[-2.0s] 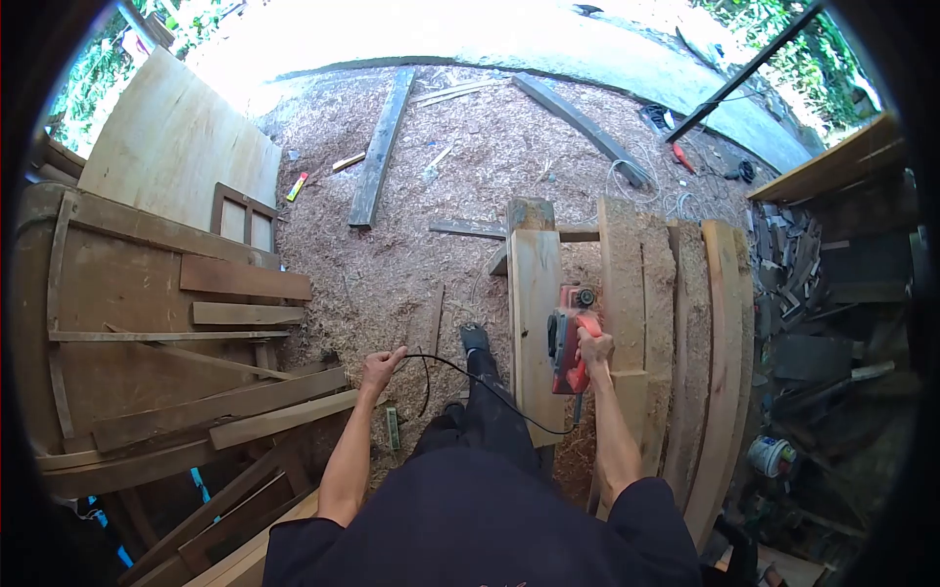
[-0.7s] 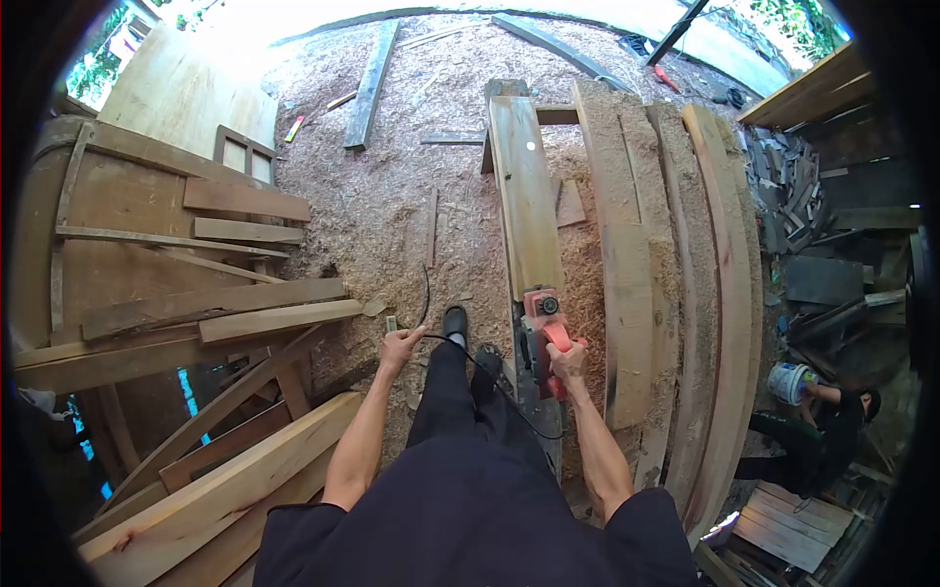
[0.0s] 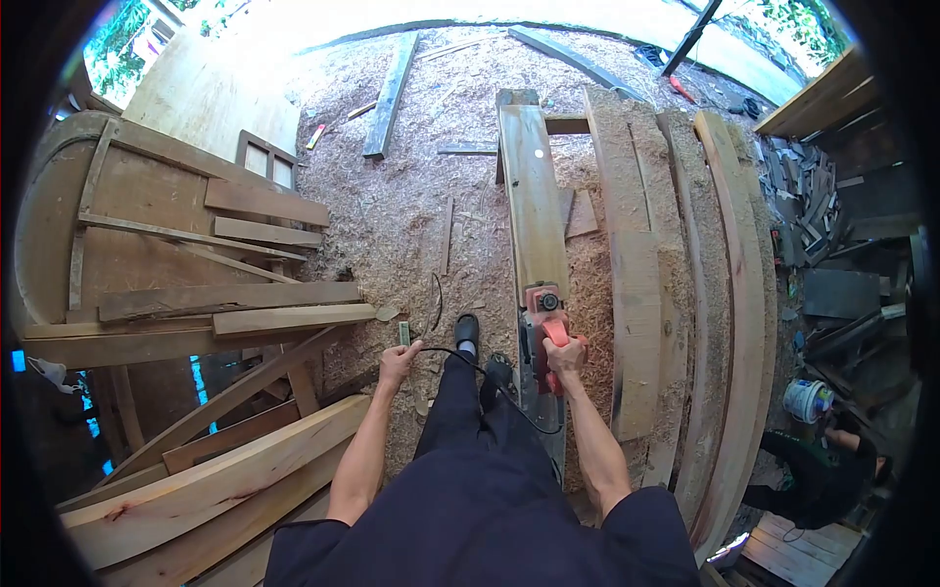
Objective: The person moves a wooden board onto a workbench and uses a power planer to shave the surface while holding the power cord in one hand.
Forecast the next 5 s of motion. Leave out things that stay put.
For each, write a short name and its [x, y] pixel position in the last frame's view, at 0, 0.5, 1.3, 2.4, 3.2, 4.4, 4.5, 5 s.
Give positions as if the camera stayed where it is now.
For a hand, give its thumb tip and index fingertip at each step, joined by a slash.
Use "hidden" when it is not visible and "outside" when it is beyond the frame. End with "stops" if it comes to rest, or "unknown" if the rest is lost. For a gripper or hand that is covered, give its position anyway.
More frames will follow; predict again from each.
red electric planer: [548, 339] [549, 315] hidden [527, 168] [519, 120] [522, 108] [525, 120] [538, 232]
black power cord: [477, 368] [474, 343] [475, 296] [462, 207] [463, 157] [448, 146] [448, 157] [447, 237]
left hand: [420, 342]/[409, 363] [416, 318]/[400, 341] [424, 271]/[409, 293] [401, 190]/[389, 210] [403, 148]/[389, 165] [387, 145]/[376, 164] [387, 154]/[376, 172] [382, 219]/[375, 240]
right hand: [549, 337]/[552, 343] [547, 311]/[551, 314] unknown

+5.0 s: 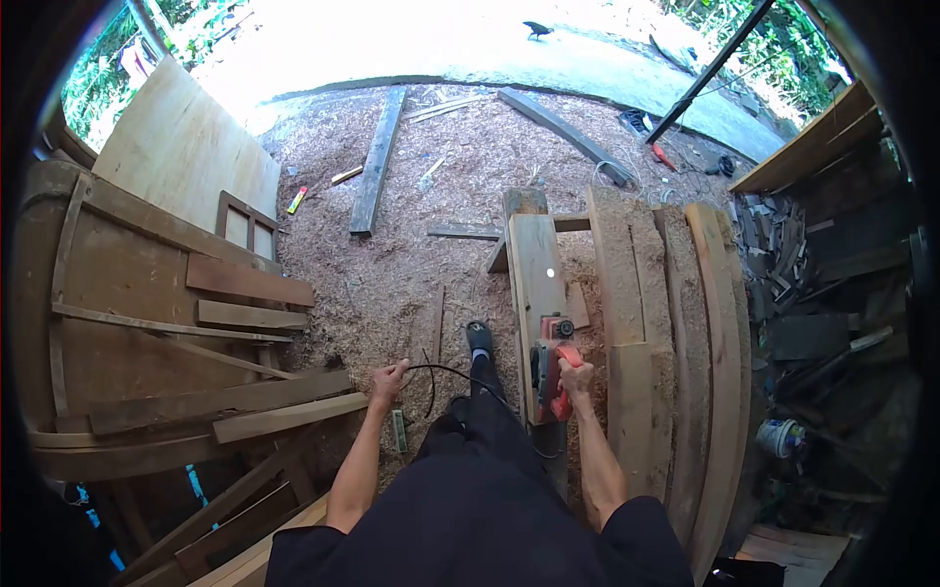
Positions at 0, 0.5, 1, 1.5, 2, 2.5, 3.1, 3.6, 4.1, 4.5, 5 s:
red electric planer: [555, 368] [558, 436] [554, 462] [554, 449] [552, 427] [550, 393] [540, 332] [536, 296] [532, 269] [529, 252] [526, 229]
black power cord: [473, 380] [484, 437] [496, 474] [496, 477] [491, 460] [489, 431] [476, 374] [472, 336] [473, 305] [473, 283] [470, 265]
left hand: [406, 360]/[399, 381] [436, 406]/[423, 425] [452, 454]/[442, 472] [444, 469]/[437, 488] [437, 456]/[432, 476] [435, 427]/[428, 448] [417, 365]/[409, 387] [415, 323]/[405, 345] [417, 291]/[408, 313] [420, 269]/[409, 289] [414, 256]/[406, 275]
right hand: [563, 361]/[561, 372] [566, 436]/[564, 443] [561, 464]/[561, 468] [553, 449]/[555, 450] [550, 425]/[551, 425] [547, 391]/[548, 392] [537, 328]/[541, 331] [533, 292]/[537, 297] [530, 265]/[534, 272] [528, 248]/[532, 256] [524, 225]/[528, 231]

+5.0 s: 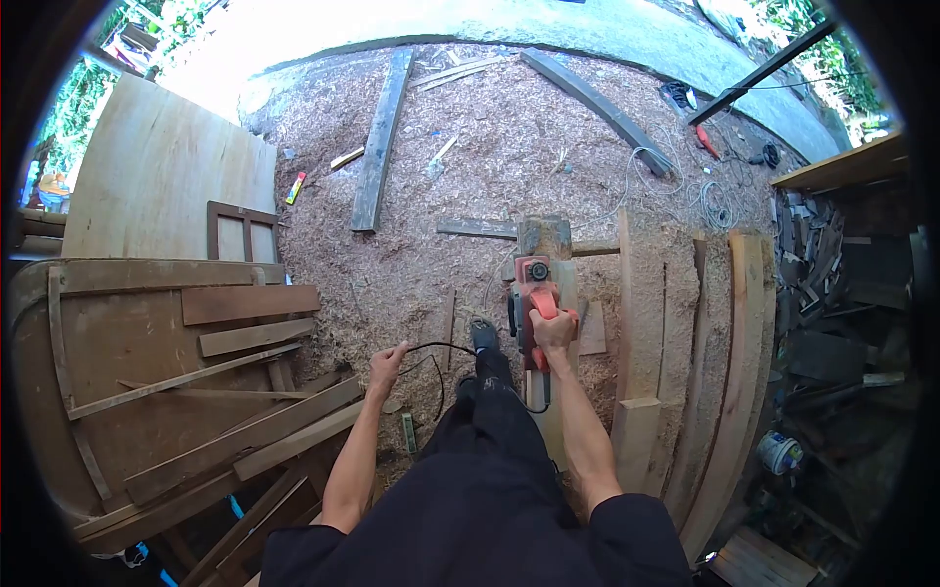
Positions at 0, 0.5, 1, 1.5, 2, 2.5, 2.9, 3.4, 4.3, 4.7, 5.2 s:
red electric planer: [539, 311] [536, 266] [542, 334] [536, 455] [543, 507] [559, 529] [563, 517] [567, 502] [573, 463] [573, 431] [577, 393]
black power cord: [470, 351] [467, 330] [463, 378] [454, 460] [476, 506] [505, 533] [511, 533] [508, 529] [507, 492] [507, 462] [510, 420]
left hand: [406, 343]/[398, 365] [396, 338]/[389, 362] [385, 362]/[380, 384] [392, 438]/[385, 453] [430, 483]/[420, 491] [469, 517]/[455, 526] [470, 524]/[460, 530] [455, 522]/[444, 534] [448, 475]/[435, 489] [441, 435]/[428, 453] [449, 394]/[435, 412]
right hand: [537, 309]/[542, 311] [533, 257]/[536, 265] [543, 327]/[549, 333] [541, 454]/[539, 459] [549, 506]/[547, 509] [563, 530]/[564, 529] [566, 517]/[566, 515] [568, 502]/[570, 500] [574, 465]/[576, 464] [576, 431]/[578, 432] [580, 394]/[582, 398]

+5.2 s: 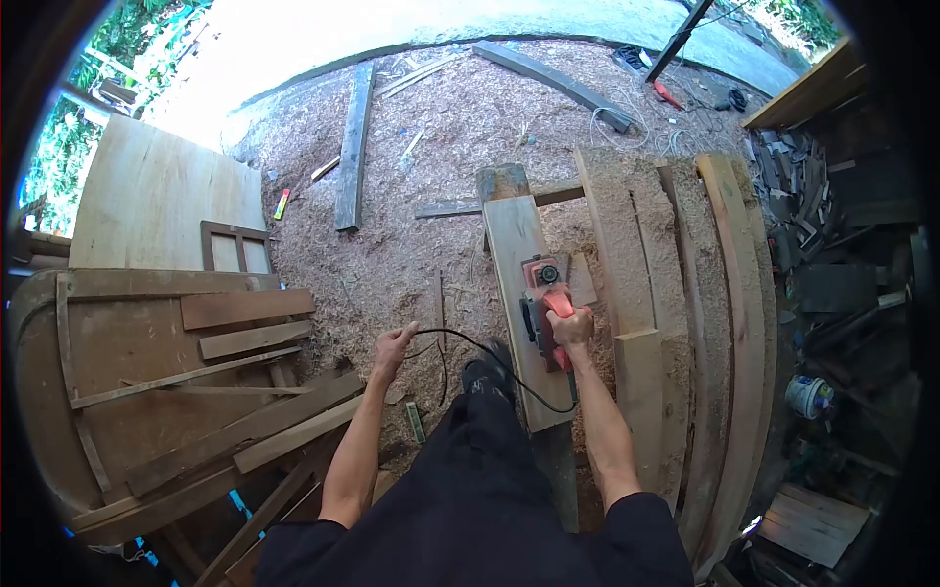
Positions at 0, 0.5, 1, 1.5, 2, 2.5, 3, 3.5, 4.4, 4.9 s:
red electric planer: [551, 311] [547, 280] [542, 257] [537, 239] [532, 209] [547, 195] [567, 338] [558, 464] [552, 475] [546, 462]
black power cord: [483, 348] [485, 322] [479, 308] [473, 293] [466, 281] [467, 280] [465, 378] [471, 463] [491, 491] [488, 487]
left hand: [415, 324]/[404, 347] [418, 298]/[412, 322] [411, 289]/[406, 312] [400, 283]/[393, 306] [392, 283]/[389, 306] [379, 293]/[377, 315] [386, 352]/[378, 373] [410, 428]/[404, 445] [444, 470]/[435, 485] [439, 476]/[431, 493]
right hand: [553, 309]/[559, 316] [547, 277]/[554, 282] [543, 253]/[550, 259] [538, 232]/[545, 240] [535, 197]/[539, 213] [553, 185]/[555, 197] [575, 328]/[575, 337] [569, 459]/[567, 465] [554, 478]/[556, 479] [545, 468]/[549, 463]

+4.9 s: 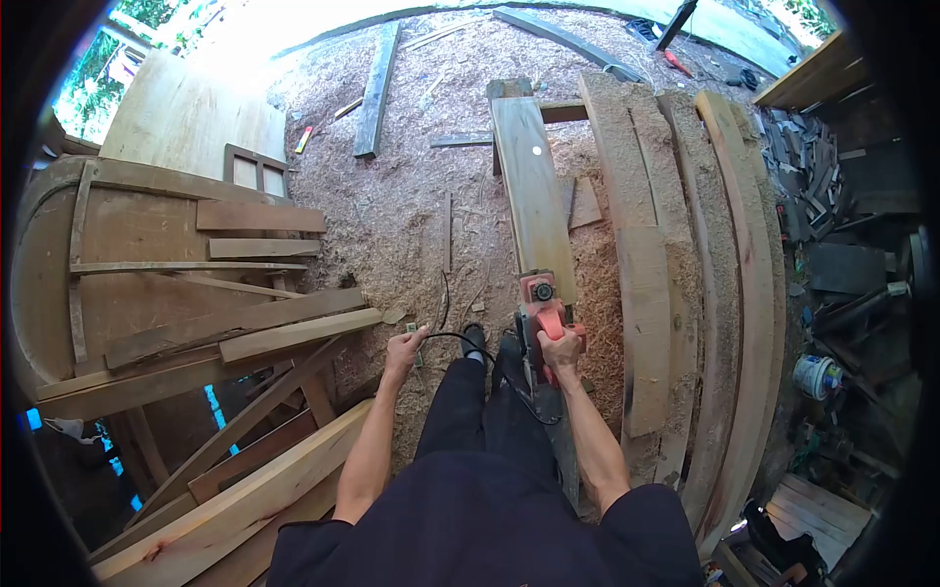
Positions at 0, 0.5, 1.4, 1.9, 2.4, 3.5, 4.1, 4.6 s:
red electric planer: [545, 326] [548, 305] [537, 238] [525, 197] hidden [499, 93] [517, 145] [549, 297]
black power cord: [479, 349] [482, 332] [473, 265] [458, 223] [455, 198] [444, 145] [446, 195] [463, 296]
left hand: [426, 329]/[415, 352] [426, 313]/[422, 335] [417, 245]/[406, 267] [405, 202]/[397, 225] [398, 183]/[390, 205] [380, 155]/[375, 175] [374, 189]/[367, 211] [403, 270]/[394, 292]
right hand: [543, 331]/[548, 331] [544, 307]/[548, 310] [534, 236]/[539, 241] [523, 194]/[531, 201] unknown

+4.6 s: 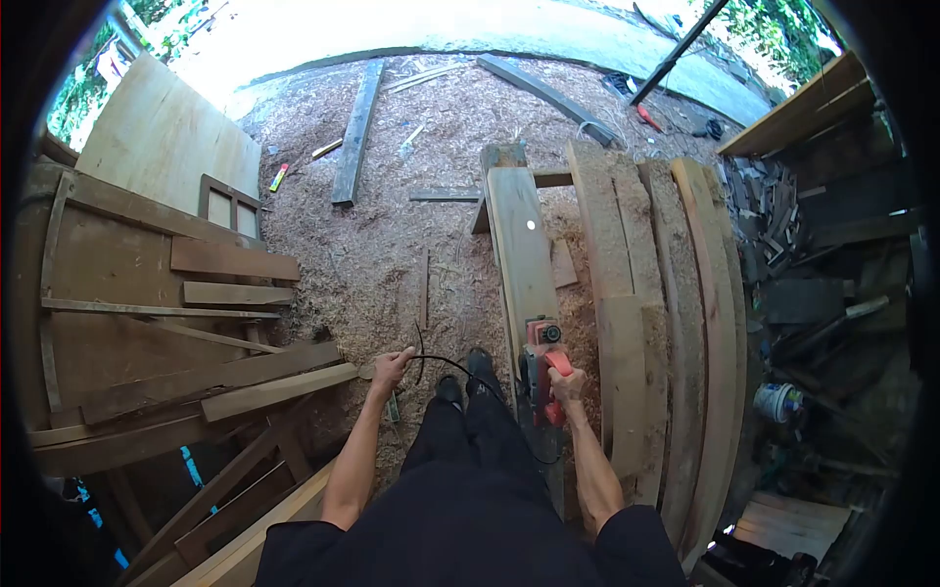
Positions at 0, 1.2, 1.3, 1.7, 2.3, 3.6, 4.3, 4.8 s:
red electric planer: [546, 371] [563, 379] [564, 374] [562, 353] [554, 317] [525, 205] [513, 174] [524, 151]
black power cord: [470, 374] [505, 397] [508, 395] [504, 378] [496, 341] [475, 246] [460, 220] [465, 226]
left hand: [411, 348]/[401, 369] [450, 370]/[440, 391] [454, 369]/[443, 392] [449, 353]/[437, 375] [442, 315]/[430, 337] [414, 232]/[405, 249] [397, 221]/[388, 239] [387, 233]/[376, 250]
right hand: [554, 371]/[553, 380] [564, 383]/[565, 384] [564, 380]/[566, 380] [561, 357]/[562, 358] [555, 322]/[557, 324] [529, 204]/[532, 212] [516, 168]/[520, 177] [532, 146]/[533, 155]

